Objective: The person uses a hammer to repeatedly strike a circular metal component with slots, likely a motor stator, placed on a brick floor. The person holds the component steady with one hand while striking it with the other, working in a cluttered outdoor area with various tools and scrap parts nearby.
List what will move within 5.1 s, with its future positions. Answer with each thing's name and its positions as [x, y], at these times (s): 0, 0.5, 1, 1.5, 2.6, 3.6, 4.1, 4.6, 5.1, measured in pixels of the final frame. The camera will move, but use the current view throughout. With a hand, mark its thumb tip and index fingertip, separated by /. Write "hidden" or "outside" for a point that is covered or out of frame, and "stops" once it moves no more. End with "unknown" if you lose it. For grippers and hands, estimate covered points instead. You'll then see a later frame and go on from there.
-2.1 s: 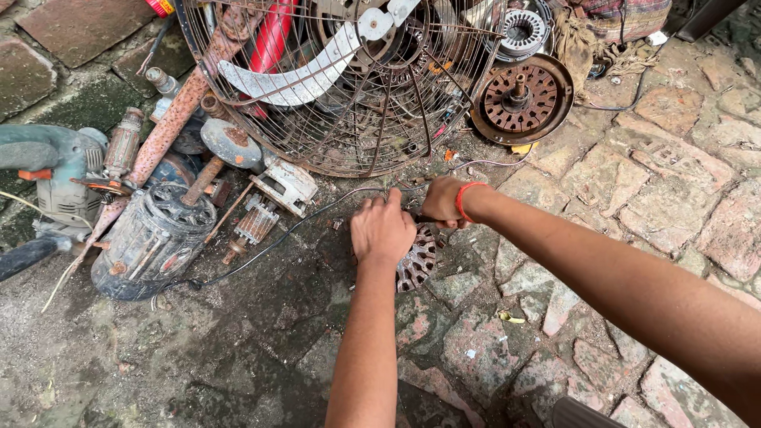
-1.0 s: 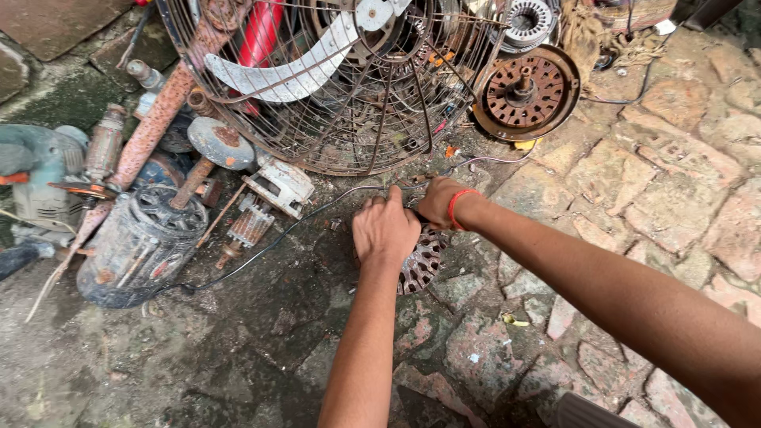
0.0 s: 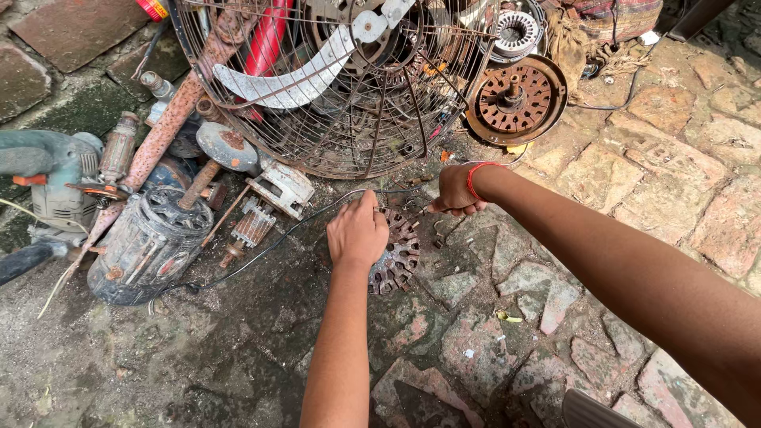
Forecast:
dark metal hand tool: [428, 209] [418, 216] [414, 220] [411, 222] [420, 190] [418, 215] [423, 212] [423, 201] [414, 213]
left hand: [370, 216]/[370, 213] [376, 218]/[375, 214] [382, 215]/[379, 214] [384, 218]/[382, 201] [374, 217]/[372, 211] [352, 216]/[337, 208] [367, 208]/[359, 223] [345, 207]/[343, 226] [359, 204]/[350, 226]
right hand: [427, 210]/[460, 214] [409, 213]/[426, 223] [402, 221]/[420, 217] [409, 214]/[420, 222] [418, 220]/[422, 217] [407, 245]/[419, 242] [413, 235]/[419, 232] [416, 199]/[420, 207] [411, 207]/[420, 215]

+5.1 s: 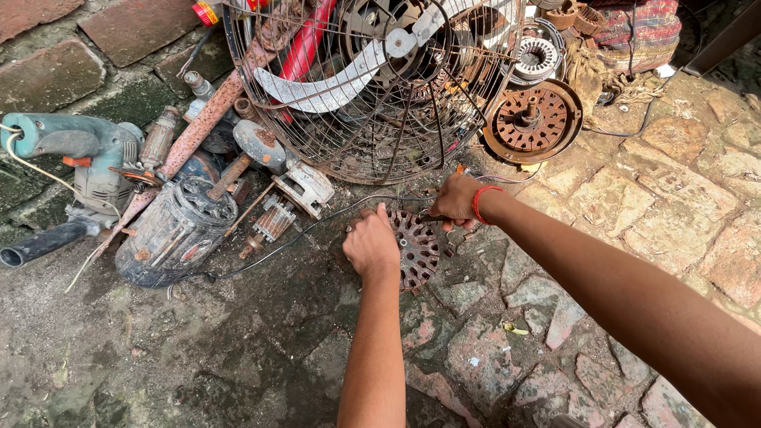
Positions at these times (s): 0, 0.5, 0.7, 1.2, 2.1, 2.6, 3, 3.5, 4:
right hand: [430, 212]/[439, 220] [431, 212]/[434, 219] [429, 213]/[433, 219] [431, 215]/[437, 219] [430, 212]/[439, 221] [430, 209]/[444, 221] [430, 214]/[439, 220] [443, 225]/[448, 231] [438, 219]/[450, 216]

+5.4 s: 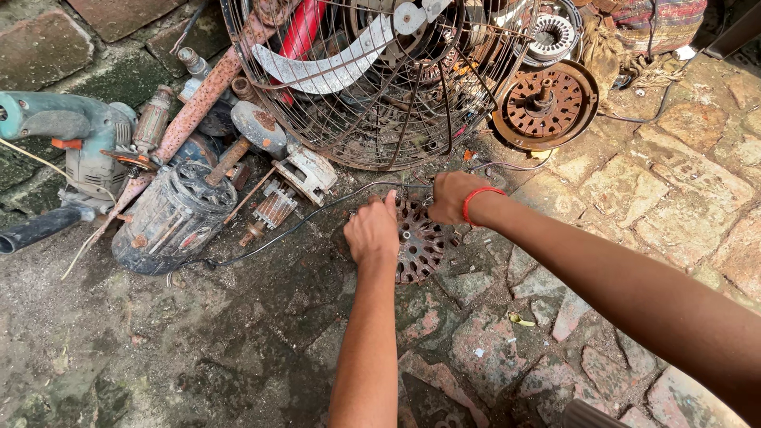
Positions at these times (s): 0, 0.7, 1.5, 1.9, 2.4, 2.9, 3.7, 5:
dark metal hand tool: [428, 206] [442, 198] [429, 209] [426, 211] [430, 212] [435, 212] [427, 214] [427, 211]
left hand: [390, 194]/[380, 215] [392, 193]/[373, 205] [394, 194]/[375, 208] [394, 194]/[377, 209] [401, 192]/[387, 216] [399, 193]/[387, 220] [402, 194]/[388, 225] [407, 195]/[392, 226]
right hand: [438, 209]/[447, 194] [446, 197]/[459, 202] [440, 210]/[455, 212] [442, 211]/[455, 208] [427, 223]/[435, 204] [437, 211]/[454, 215] [444, 214]/[458, 219] [442, 208]/[457, 212]

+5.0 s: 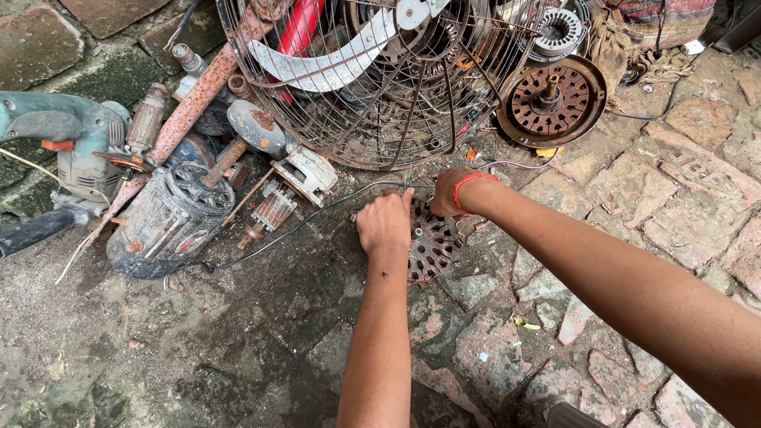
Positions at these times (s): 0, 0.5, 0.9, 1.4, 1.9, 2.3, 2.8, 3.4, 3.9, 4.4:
round slotted motor stator: [414, 239] [414, 240] [414, 238] [421, 242] [412, 248] [392, 244] [388, 242] [395, 242] [408, 245] [412, 245]
dark metal hand tool: [430, 209] [436, 213] [441, 216] [447, 220] [452, 197] [435, 212] [444, 207] [447, 188] [440, 192] [452, 212]
left hand: [410, 193]/[394, 224] [411, 192]/[393, 217] [412, 193]/[395, 221] [422, 192]/[405, 216] [418, 197]/[398, 226] [394, 191]/[379, 210] [391, 189]/[380, 202] [398, 190]/[381, 206] [420, 198]/[400, 220] [424, 196]/[403, 214]
right hand: [446, 206]/[461, 211] [444, 209]/[458, 208] [447, 212]/[460, 204] [445, 223]/[465, 228] [456, 222]/[468, 220] [432, 235]/[429, 225] [431, 228]/[426, 226] [452, 200]/[441, 189] [449, 207]/[446, 190] [464, 224]/[458, 209]

